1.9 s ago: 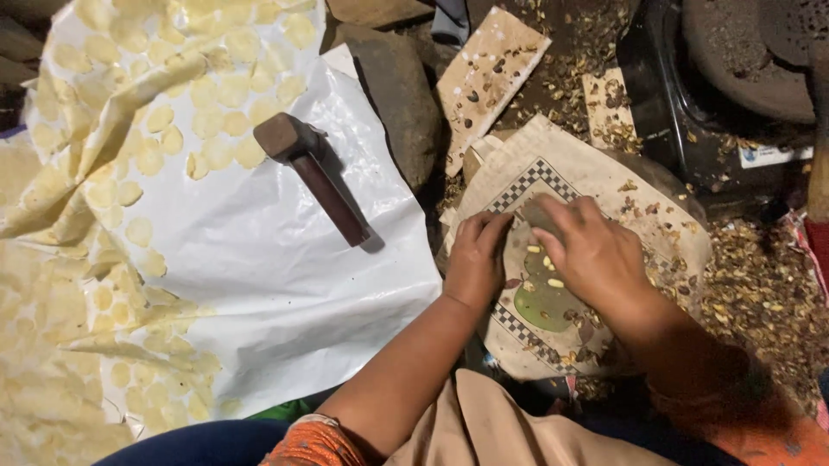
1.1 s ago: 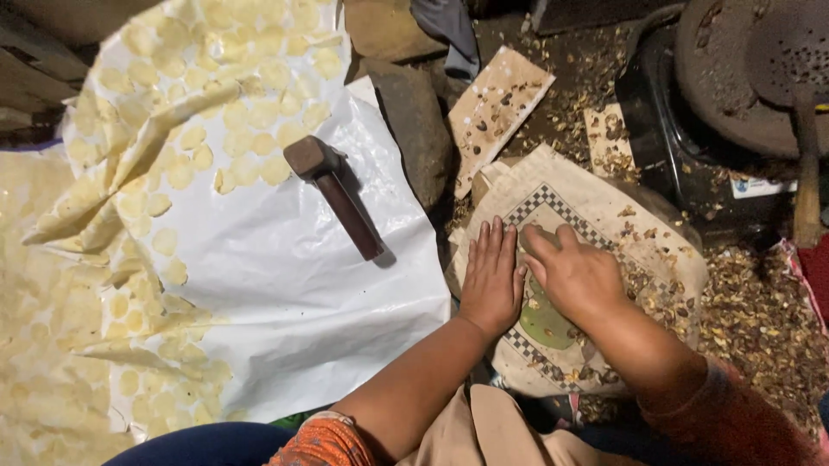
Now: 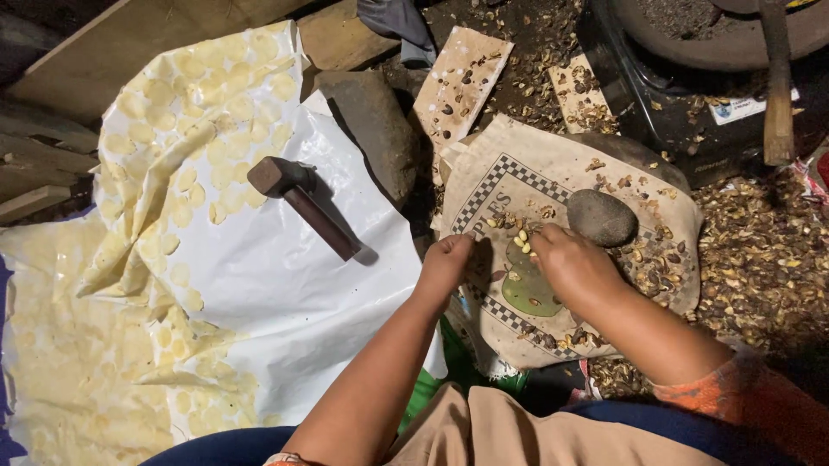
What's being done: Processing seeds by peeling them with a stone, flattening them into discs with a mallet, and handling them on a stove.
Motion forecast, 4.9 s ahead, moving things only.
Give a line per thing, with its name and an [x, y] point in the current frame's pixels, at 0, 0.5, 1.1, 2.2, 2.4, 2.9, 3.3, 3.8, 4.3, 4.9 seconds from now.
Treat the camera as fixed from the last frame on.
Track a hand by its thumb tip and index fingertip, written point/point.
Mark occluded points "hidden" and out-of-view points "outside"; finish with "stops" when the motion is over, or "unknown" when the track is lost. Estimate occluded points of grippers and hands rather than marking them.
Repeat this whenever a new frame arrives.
square-headed mallet: [298, 203] [298, 203] [298, 203] [298, 203] [306, 227] [320, 168] [295, 164] [292, 135] [324, 162] [318, 124]
white plastic sheet with flattened discs: [253, 233] [253, 233] [253, 233] [253, 233] [253, 233] [253, 233] [253, 233] [253, 233] [234, 245] [203, 245]
handful of pale peeled seeds: [522, 241] [504, 230] [512, 254] [187, 187] [215, 215] [217, 205] stops
left hand: [469, 241]/[469, 261] [502, 237]/[502, 223] [491, 225]/[516, 234] [198, 138]/[244, 133] [225, 182]/[241, 177] [300, 159]/[302, 153] [285, 168]/[277, 154] [320, 165]/[318, 158] [335, 223]/[317, 186] [293, 197]/[275, 168]
right hand: [540, 262]/[542, 252] [526, 253]/[523, 245] [539, 238]/[532, 233] [382, 221]/[388, 204] [313, 228]/[348, 195] [341, 183]/[375, 179] [315, 165]/[346, 137] [306, 147]/[343, 126] [332, 164]/[367, 145] [329, 139]/[363, 118]

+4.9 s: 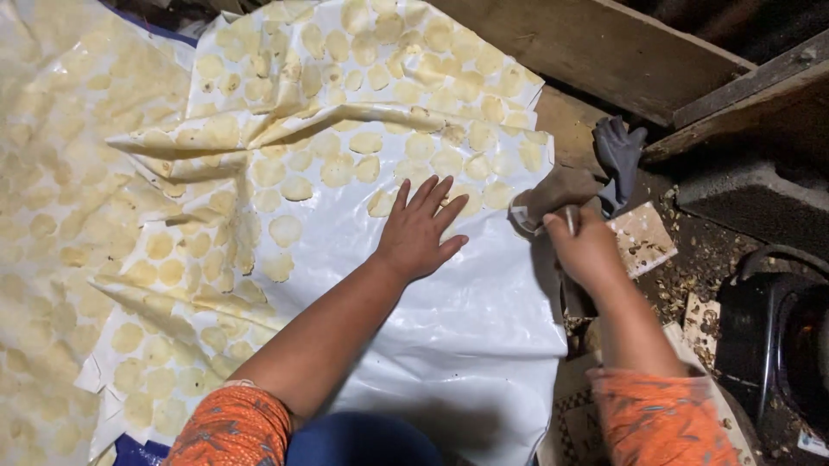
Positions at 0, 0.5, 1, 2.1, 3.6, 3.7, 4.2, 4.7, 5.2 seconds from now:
square-headed mallet: [562, 210] [573, 211] [639, 214] [521, 244] [634, 220] [640, 218] [602, 225] [543, 218] [495, 265]
left hand: [464, 237]/[463, 196] [446, 202]/[446, 191] [488, 225]/[487, 216] [443, 225]/[443, 212] [469, 241]/[484, 222] [480, 246]/[486, 228] [415, 231]/[426, 217] [445, 242]/[448, 233] [399, 245]/[394, 228]
right hand: [541, 219]/[569, 221] [543, 226]/[574, 227] [589, 234]/[607, 216] [505, 249]/[535, 253] [623, 230]/[646, 217] [637, 239]/[672, 210] [562, 245]/[566, 244] [531, 240]/[547, 243] [484, 270]/[515, 262]

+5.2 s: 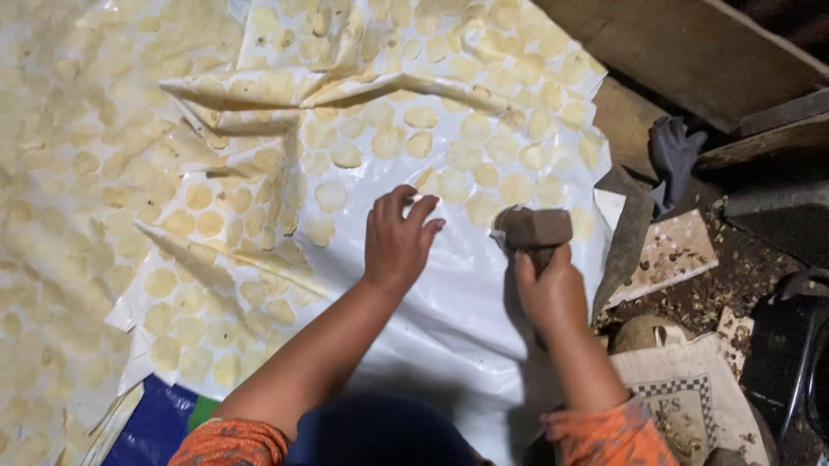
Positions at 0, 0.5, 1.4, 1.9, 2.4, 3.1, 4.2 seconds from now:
square-headed mallet: [538, 243] [516, 217] [356, 132] [455, 256] [599, 308] [616, 263] [533, 149]
white plastic sheet with flattened discs: [386, 197] [386, 197] [386, 197] [386, 197] [397, 187] [392, 180] [374, 169]
left hand: [442, 210]/[439, 192] [396, 201]/[401, 187] [345, 175]/[355, 165] [354, 176]/[363, 173] [467, 235]/[459, 181] [472, 310]/[485, 260] [366, 153]/[350, 115]
right hand: [523, 247]/[554, 243] [514, 234]/[543, 232] [407, 153]/[442, 147] [460, 281]/[485, 279] [558, 312]/[581, 314] [565, 262]/[587, 269] [512, 187]/[542, 186]

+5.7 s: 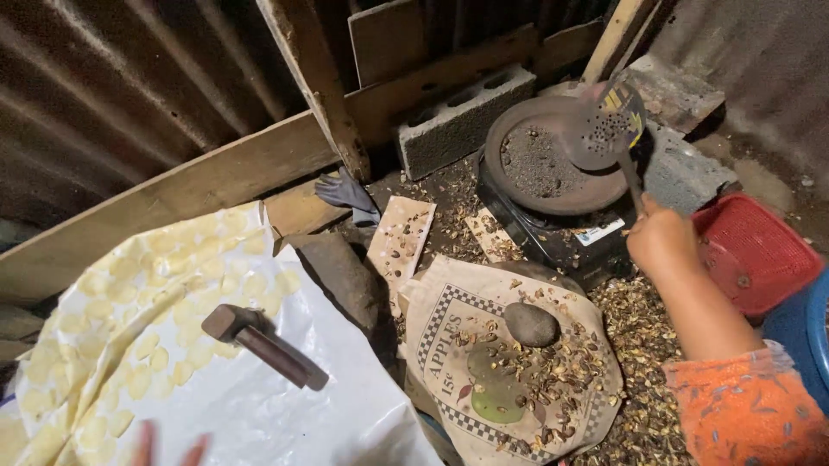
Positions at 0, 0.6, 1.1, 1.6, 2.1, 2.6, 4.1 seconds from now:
perforated spatula with wooden handle: [614, 140] [575, 169] [574, 165] [588, 160] [589, 175] [598, 164] [580, 178]
scoop of roasted seeds: [534, 155] [523, 141] [541, 143] [556, 141] [558, 154] [578, 144] [564, 160]
left hand: [238, 455]/[190, 420] [289, 461]/[289, 447] [274, 457]/[267, 439] [270, 452]/[279, 438] [267, 455]/[278, 440] [269, 458]/[278, 442] outside/[271, 457]
right hand: [645, 224]/[645, 201] [588, 232]/[582, 220] [597, 225]/[592, 215] [602, 235]/[597, 220] [608, 243]/[605, 229] [621, 241]/[617, 226] [618, 243]/[611, 232]

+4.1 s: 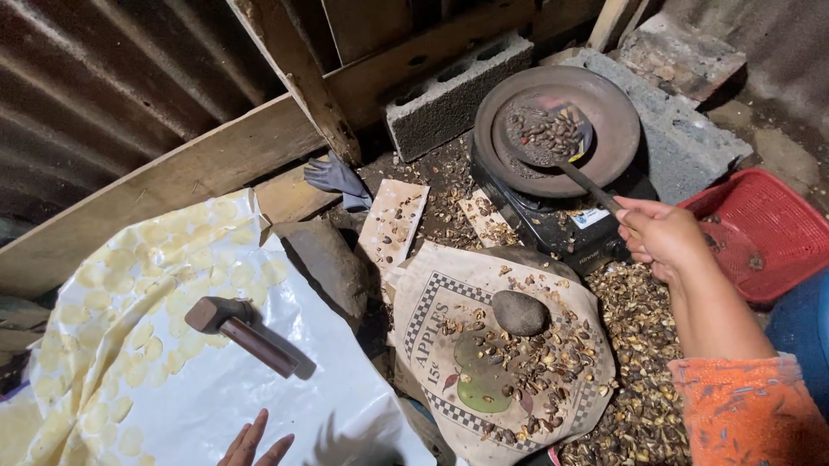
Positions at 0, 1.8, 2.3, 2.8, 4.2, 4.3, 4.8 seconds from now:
perforated spatula with wooden handle: [557, 151] [480, 156] [480, 156] [480, 156] [572, 124] [589, 101] [616, 69]
wire mesh strainer: hidden hidden outside outside [441, 88] [461, 88] [536, 123]
scoop of roasted seeds: [549, 131] [468, 141] [468, 141] [468, 141] [559, 107] [578, 82] [529, 115]
right hand: [624, 215]/[618, 203] [647, 410]/[629, 394] outside outside [601, 211]/[607, 191] [623, 203]/[630, 180] [641, 179]/[645, 144]

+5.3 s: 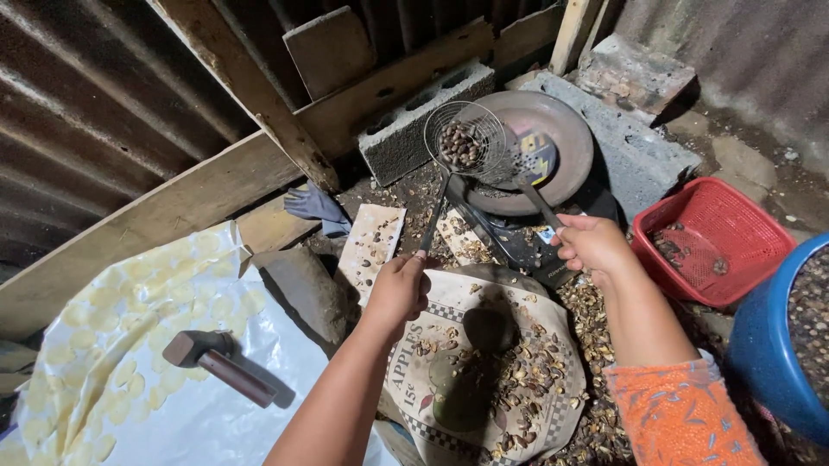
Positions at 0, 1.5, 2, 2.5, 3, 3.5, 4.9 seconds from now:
perforated spatula with wooden handle: [523, 171] outside outside outside outside [762, 245] [546, 142]
wire mesh strainer: [462, 145] [449, 139] [449, 139] [449, 139] [449, 139] [454, 161] [493, 131]
scoop of raw brown seeds: hidden hidden hidden [809, 233] [799, 241] [735, 211] hidden
right hand: [563, 233]/[566, 217] [782, 429]/outside [792, 360]/[810, 340] [812, 348]/[818, 334] [809, 353]/[814, 335] [800, 364]/[793, 334] [561, 228]/[563, 203]

